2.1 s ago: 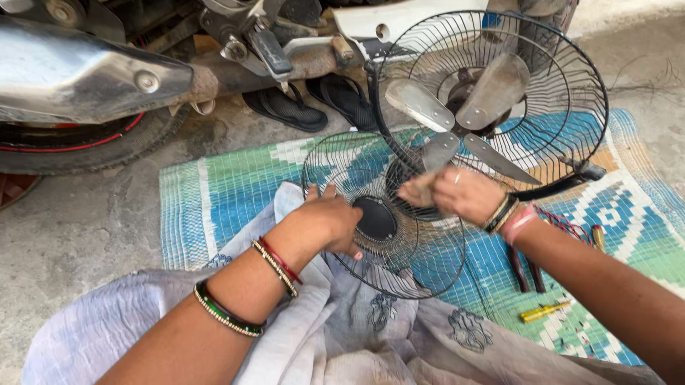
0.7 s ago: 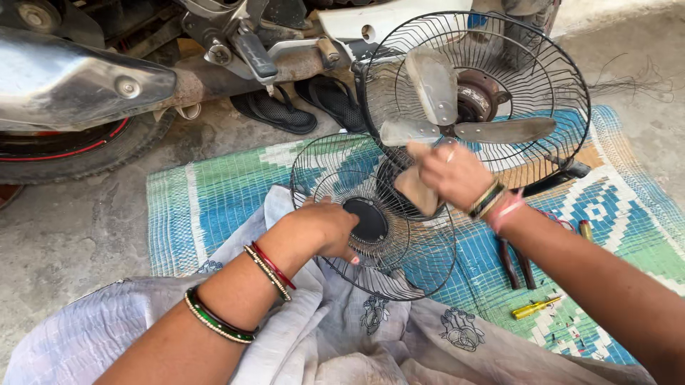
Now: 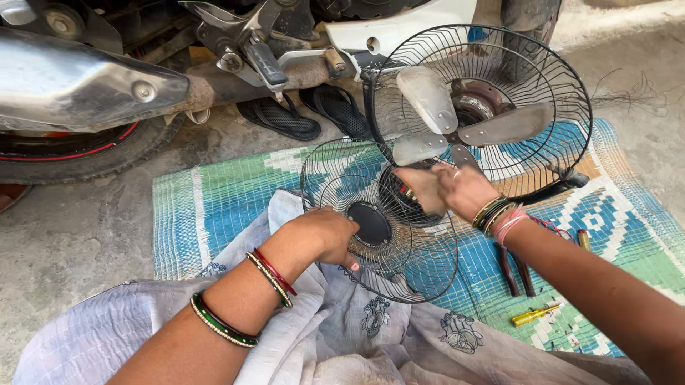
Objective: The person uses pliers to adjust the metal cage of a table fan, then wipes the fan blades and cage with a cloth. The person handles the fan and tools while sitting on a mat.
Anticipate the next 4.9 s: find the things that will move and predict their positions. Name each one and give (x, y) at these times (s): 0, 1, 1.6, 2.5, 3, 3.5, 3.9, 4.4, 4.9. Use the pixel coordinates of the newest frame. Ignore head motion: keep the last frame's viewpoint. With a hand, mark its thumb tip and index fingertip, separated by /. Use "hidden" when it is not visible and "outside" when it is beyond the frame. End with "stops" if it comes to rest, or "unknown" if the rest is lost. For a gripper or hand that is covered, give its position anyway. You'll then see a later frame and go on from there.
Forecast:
tan cleaning cloth: (424, 188) (419, 201) (418, 174) (412, 184) (417, 201) (396, 177) (393, 168) (463, 116) (454, 114)
metal three-blade fan rotor: (452, 137) (448, 136) (443, 135) (441, 134) (442, 138) (446, 136) (446, 136) (466, 131) (452, 125)
left hand: (356, 271)/(351, 232) (353, 270)/(345, 236) (356, 268)/(347, 235) (356, 267)/(348, 233) (357, 268)/(352, 231) (402, 181)/(394, 163) (402, 166)/(387, 148) (420, 198)/(398, 152) (419, 115)/(405, 112)
right hand: (443, 198)/(441, 186) (440, 205)/(435, 190) (432, 176)/(425, 161) (434, 175)/(420, 146) (425, 179)/(421, 163) (411, 153)/(396, 135) (404, 196)/(392, 154) (471, 157)/(463, 130) (470, 157)/(464, 130)

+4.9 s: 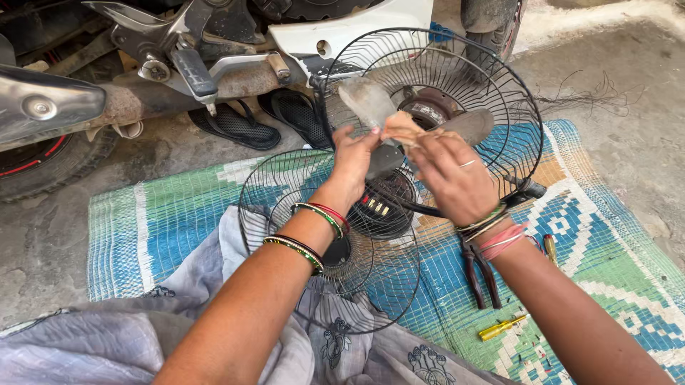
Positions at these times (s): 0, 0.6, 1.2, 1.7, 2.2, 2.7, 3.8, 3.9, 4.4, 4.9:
tan cleaning cloth: (404, 129) (436, 95) (384, 148) (383, 151) (389, 156) (396, 121) (401, 107) (379, 150) (385, 153) (377, 148)
metal three-blade fan rotor: (401, 141) (398, 148) (387, 146) (395, 145) (400, 149) (401, 145) stops
left hand: (377, 127)/(363, 124) (373, 140)/(374, 145) (377, 148)/(377, 146) (378, 148)/(372, 140) (375, 154)/(376, 138) (374, 159)/(376, 139) (374, 162)/(375, 138) (378, 159)/(376, 135) (375, 162)/(376, 133) (371, 162)/(372, 136)
right hand: (424, 174)/(414, 146) (454, 122)/(449, 98) (397, 167)/(390, 146) (394, 169)/(385, 150) (405, 176)/(397, 156) (421, 142)/(411, 127) (424, 134)/(424, 118) (396, 165)/(396, 150) (396, 172)/(389, 157) (399, 161)/(393, 149)

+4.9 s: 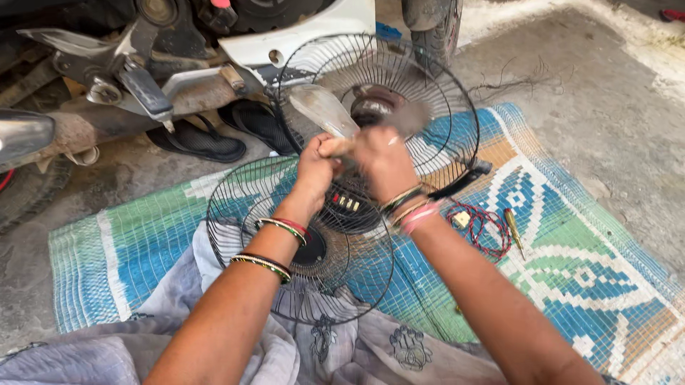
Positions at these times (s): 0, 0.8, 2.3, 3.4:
tan cleaning cloth: (340, 147) (349, 158) (362, 129) (364, 145)
left hand: (339, 162)/(337, 137) (335, 151)/(335, 125) (333, 120)/(350, 122) (325, 120)/(331, 117)
right hand: (362, 157)/(356, 146) (365, 177)/(360, 167) (366, 154)/(357, 130) (386, 159)/(377, 141)

